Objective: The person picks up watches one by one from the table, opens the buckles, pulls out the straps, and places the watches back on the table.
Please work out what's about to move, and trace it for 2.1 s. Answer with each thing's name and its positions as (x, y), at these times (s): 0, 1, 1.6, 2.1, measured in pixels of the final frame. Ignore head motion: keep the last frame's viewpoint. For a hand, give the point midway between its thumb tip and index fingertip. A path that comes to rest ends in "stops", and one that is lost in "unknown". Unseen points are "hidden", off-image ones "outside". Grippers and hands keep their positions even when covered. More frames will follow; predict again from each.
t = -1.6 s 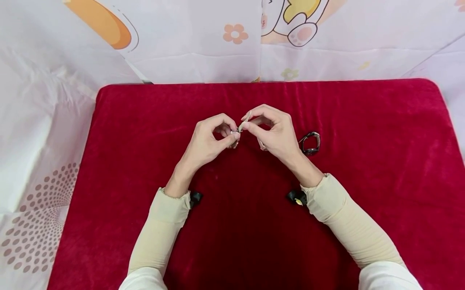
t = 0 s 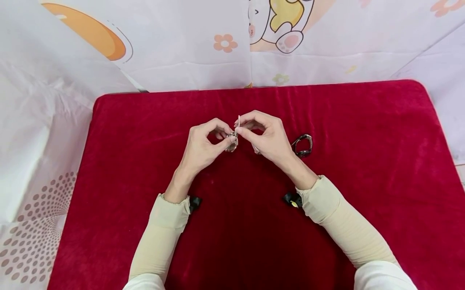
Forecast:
left hand: (231, 136) (227, 131) (222, 126) (216, 123)

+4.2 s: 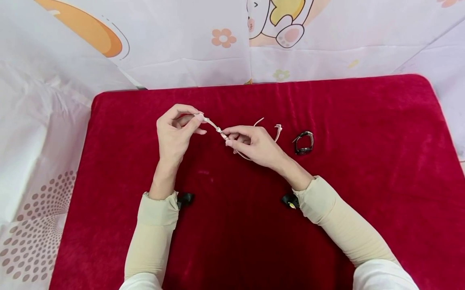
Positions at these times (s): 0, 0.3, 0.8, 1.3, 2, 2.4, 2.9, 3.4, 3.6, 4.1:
white-strap wristwatch: (225, 136) (226, 135) (224, 138) (221, 142) (219, 147) (217, 149) (217, 149) (216, 146) stops
left hand: (198, 114) (196, 116) (193, 122) (191, 126) (190, 133) stops
right hand: (223, 139) (225, 139) (228, 142) (228, 146) (226, 149) (224, 150) (224, 150) (225, 147) (225, 143) (228, 141)

